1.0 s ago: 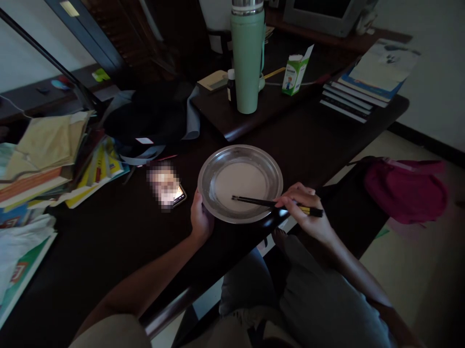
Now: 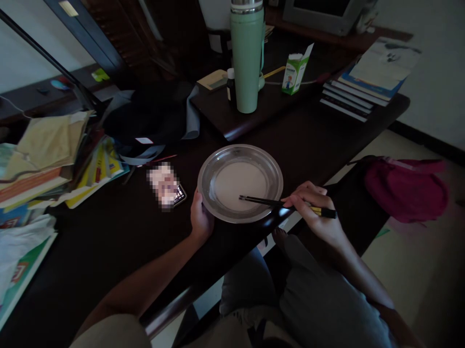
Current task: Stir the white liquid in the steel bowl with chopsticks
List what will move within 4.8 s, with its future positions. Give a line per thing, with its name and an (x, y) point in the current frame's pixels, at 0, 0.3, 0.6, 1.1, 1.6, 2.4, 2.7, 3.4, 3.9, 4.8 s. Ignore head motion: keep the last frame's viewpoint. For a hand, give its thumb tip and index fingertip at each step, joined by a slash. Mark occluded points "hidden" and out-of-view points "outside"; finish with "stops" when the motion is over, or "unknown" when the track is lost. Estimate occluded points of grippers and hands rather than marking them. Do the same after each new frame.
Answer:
pair of black chopsticks with gold bands: (285, 205) (265, 197) (270, 189) (288, 205) (263, 193) (279, 205) (265, 191) (293, 206) (265, 193) (274, 201)
right hand: (290, 195)/(284, 210) (269, 193)/(263, 203) (274, 186)/(266, 193) (293, 194)/(287, 210) (268, 190)/(262, 198) (283, 197)/(277, 210) (269, 188)/(263, 196) (296, 198)/(290, 211) (269, 189)/(263, 199) (276, 196)/(270, 207)

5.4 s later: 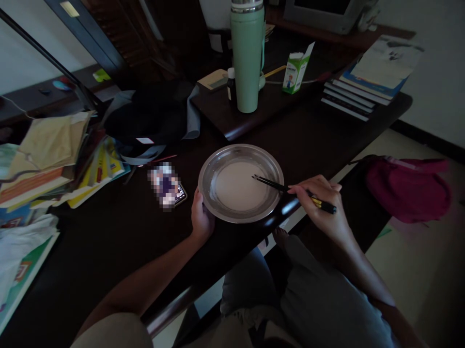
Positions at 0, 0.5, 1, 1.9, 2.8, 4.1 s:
pair of black chopsticks with gold bands: (292, 191) (270, 196) (294, 191) (275, 188) (270, 195) (269, 189)
right hand: (295, 186)/(289, 197) (273, 192)/(267, 201) (297, 185)/(290, 195) (277, 185)/(270, 192) (273, 192)/(264, 199) (271, 187)/(263, 194)

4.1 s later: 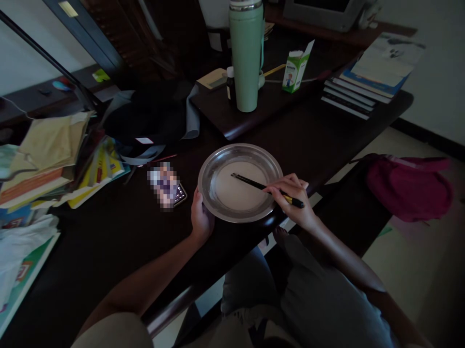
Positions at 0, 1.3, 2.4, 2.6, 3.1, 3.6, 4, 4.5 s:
pair of black chopsticks with gold bands: (267, 189) (265, 191) (266, 194) (271, 188) (295, 204) (267, 190) (291, 192) (281, 206)
right hand: (269, 187)/(261, 194) (267, 189)/(260, 196) (267, 192)/(259, 198) (274, 186)/(265, 192) (296, 197)/(288, 207) (268, 189)/(260, 195) (292, 188)/(284, 196) (280, 201)/(275, 211)

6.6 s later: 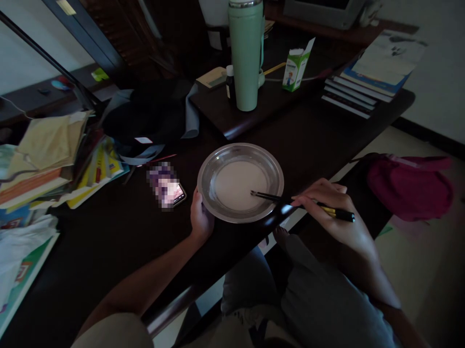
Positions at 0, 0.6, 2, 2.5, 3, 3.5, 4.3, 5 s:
pair of black chopsticks with gold bands: (299, 204) (269, 189) (297, 195) (268, 198) (289, 188) (281, 206) (303, 200) (279, 188)
right hand: (297, 196)/(290, 206) (269, 187)/(261, 194) (298, 190)/(290, 199) (269, 196)/(262, 203) (290, 184)/(282, 192) (282, 200)/(276, 211) (303, 194)/(295, 204) (280, 185)/(272, 192)

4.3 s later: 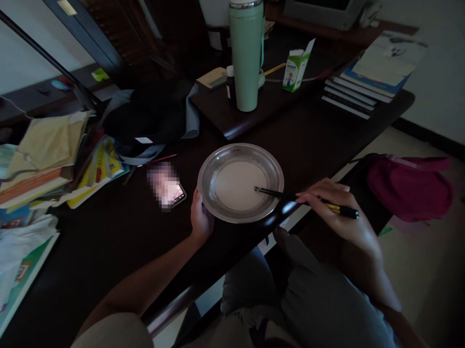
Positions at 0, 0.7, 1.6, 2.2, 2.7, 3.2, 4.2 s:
pair of black chopsticks with gold bands: (303, 200) (279, 188) (269, 189) (295, 205) (269, 191) (295, 202) (297, 195)
right hand: (303, 194)/(295, 204) (280, 184)/(272, 192) (270, 187)/(262, 194) (295, 198)/(288, 210) (271, 188)/(264, 196) (296, 195)/(289, 205) (298, 190)/(289, 199)

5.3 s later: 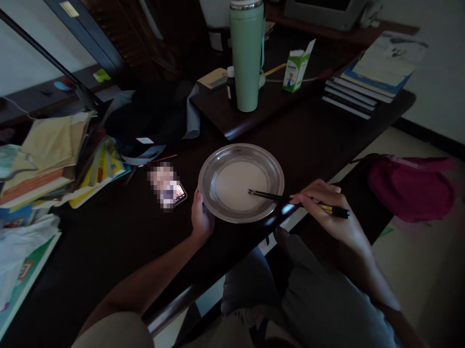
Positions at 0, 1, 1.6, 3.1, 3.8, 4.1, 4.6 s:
pair of black chopsticks with gold bands: (296, 202) (299, 197) (272, 193) (291, 204) (295, 192) (285, 204) (281, 187)
right hand: (297, 194)/(289, 205) (300, 191)/(292, 200) (272, 190)/(266, 198) (292, 197)/(285, 208) (297, 187)/(289, 197) (286, 197)/(281, 210) (283, 184)/(274, 192)

